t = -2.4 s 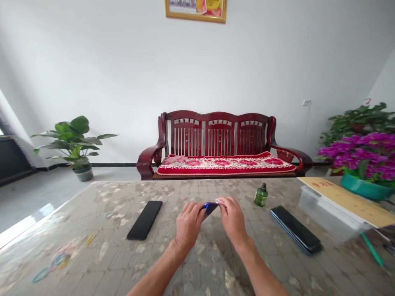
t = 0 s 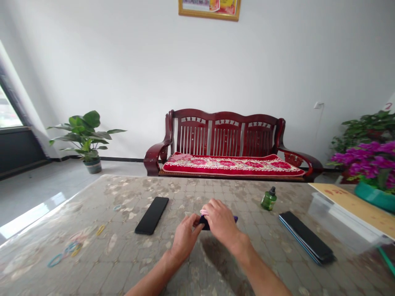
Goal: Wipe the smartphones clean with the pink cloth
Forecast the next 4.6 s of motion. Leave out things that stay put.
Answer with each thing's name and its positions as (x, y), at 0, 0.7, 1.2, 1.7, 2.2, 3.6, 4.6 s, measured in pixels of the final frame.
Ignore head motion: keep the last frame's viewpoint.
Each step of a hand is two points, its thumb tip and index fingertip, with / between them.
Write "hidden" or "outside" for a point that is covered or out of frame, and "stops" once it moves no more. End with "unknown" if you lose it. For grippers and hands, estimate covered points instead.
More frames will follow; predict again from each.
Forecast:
purple-blue smartphone: (214, 222) (212, 226) (214, 226) (214, 226) (213, 226) (214, 234) (220, 239)
small pink cloth: (204, 213) (222, 216) (229, 214) (236, 212) (234, 214) (213, 208) (214, 218)
left hand: (200, 225)/(200, 226) (198, 229)/(200, 230) (202, 225)/(205, 225) (202, 226)/(203, 224) (201, 226)/(204, 221) (207, 256)/(211, 246) (217, 262)/(219, 257)
right hand: (208, 212)/(205, 215) (225, 216)/(221, 217) (232, 215)/(226, 215) (236, 213)/(231, 211) (233, 216)/(229, 213) (215, 207)/(211, 207) (217, 217)/(213, 220)

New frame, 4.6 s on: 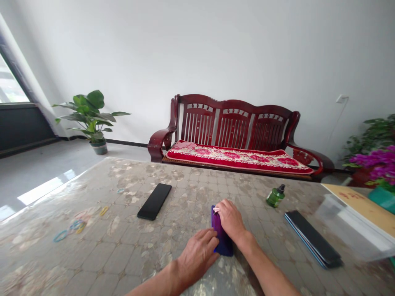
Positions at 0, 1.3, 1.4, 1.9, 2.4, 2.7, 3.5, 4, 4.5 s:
small pink cloth: (217, 210) (213, 219) (214, 213) (217, 217) (222, 216) (222, 209) (214, 227) (214, 232) (218, 230)
left hand: (218, 253)/(220, 248) (218, 250)/(220, 250) (218, 249)/(221, 248) (217, 249)/(221, 248) (216, 249)/(222, 246) (217, 248)/(221, 246) (220, 251)/(215, 256) stops
right hand: (220, 209)/(216, 211) (217, 217)/(212, 221) (217, 213)/(213, 215) (221, 216)/(216, 219) (225, 216)/(221, 219) (225, 209)/(221, 213) (217, 225)/(213, 230) (217, 229)/(214, 235) (221, 226)/(217, 231)

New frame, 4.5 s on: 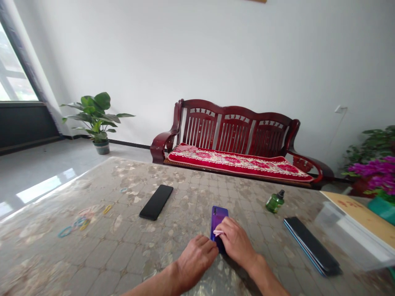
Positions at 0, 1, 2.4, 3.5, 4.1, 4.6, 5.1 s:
small pink cloth: (218, 233) (221, 232) (230, 218) (227, 217) (233, 217) (231, 227) (231, 219)
left hand: (216, 257)/(214, 259) (212, 226)/(230, 223) (202, 241)/(206, 222) (204, 241)/(205, 221) stops
right hand: (222, 229)/(217, 234) (224, 231)/(219, 233) (232, 219)/(228, 221) (229, 218)/(224, 221) (236, 217)/(232, 219) (234, 229)/(230, 231) (234, 222)/(230, 223)

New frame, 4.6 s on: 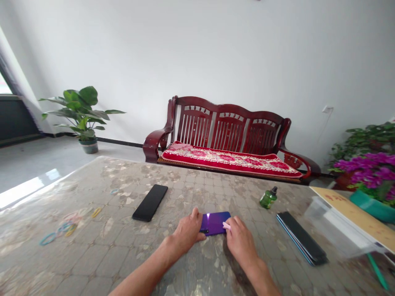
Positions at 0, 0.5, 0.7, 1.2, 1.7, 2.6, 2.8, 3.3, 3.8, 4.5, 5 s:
purple-blue smartphone: (214, 223) (214, 223) (214, 224) (215, 223) (216, 224) (215, 220) (215, 221) (214, 216) stops
small pink cloth: (226, 225) (226, 217) (216, 220) (227, 217) (229, 214) (229, 206) (228, 205) (213, 212) (211, 212) (238, 205) (234, 198)
left hand: (202, 238)/(200, 222) (202, 238)/(201, 220) (202, 238)/(202, 222) (203, 234)/(203, 223) (200, 236)/(207, 222) (203, 227)/(206, 221) (204, 224)/(202, 226) (202, 220)/(201, 224) stops
right hand: (230, 227)/(226, 229) (229, 219)/(226, 221) (221, 221)/(216, 224) (230, 219)/(227, 220) (231, 215)/(227, 216) (228, 207)/(226, 208) (226, 206)/(225, 208) (216, 211)/(212, 213) (214, 212)/(210, 212) (238, 207)/(236, 203) (234, 200)/(231, 196)

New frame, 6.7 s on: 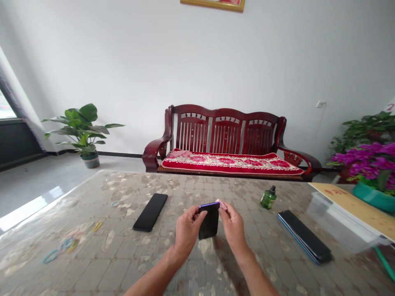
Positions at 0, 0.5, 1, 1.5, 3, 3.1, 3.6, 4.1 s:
purple-blue smartphone: (209, 220) (203, 216) (205, 227) (206, 226) (217, 234) stops
small pink cloth: (221, 203) (205, 204) (215, 218) (229, 209) (210, 206) (210, 206) (219, 212) (217, 218)
left hand: (203, 212)/(203, 215) (197, 217)/(196, 216) (193, 229)/(191, 233) (192, 228)/(189, 233) (214, 262)/(213, 240) (215, 262)/(213, 243) (212, 255)/(212, 252) (215, 255)/(213, 263)
right hand: (220, 207)/(217, 202) (207, 208)/(201, 203) (217, 221)/(212, 216) (230, 211)/(225, 207) (212, 206)/(207, 206) (211, 206)/(207, 206) (220, 213)/(215, 211) (219, 218)/(214, 222)

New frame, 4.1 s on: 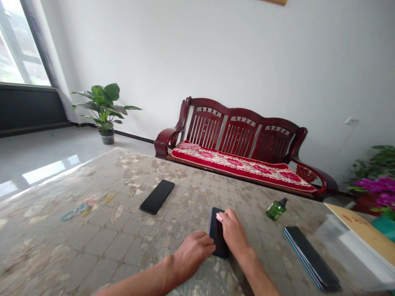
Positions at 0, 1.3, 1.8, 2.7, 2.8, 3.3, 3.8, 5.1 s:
small pink cloth: (220, 217) (214, 229) (222, 222) (222, 226) (221, 225) (218, 224) (215, 220) (224, 215)
left hand: (215, 252)/(211, 260) (210, 232)/(210, 219) (210, 229)/(211, 222) (217, 259)/(214, 259) stops
right hand: (223, 217)/(217, 221) (214, 225)/(212, 229) (222, 220)/(220, 219) (224, 227)/(219, 228) (224, 226)/(218, 228) (219, 227)/(213, 226) (217, 222)/(213, 225) (225, 218)/(221, 219)

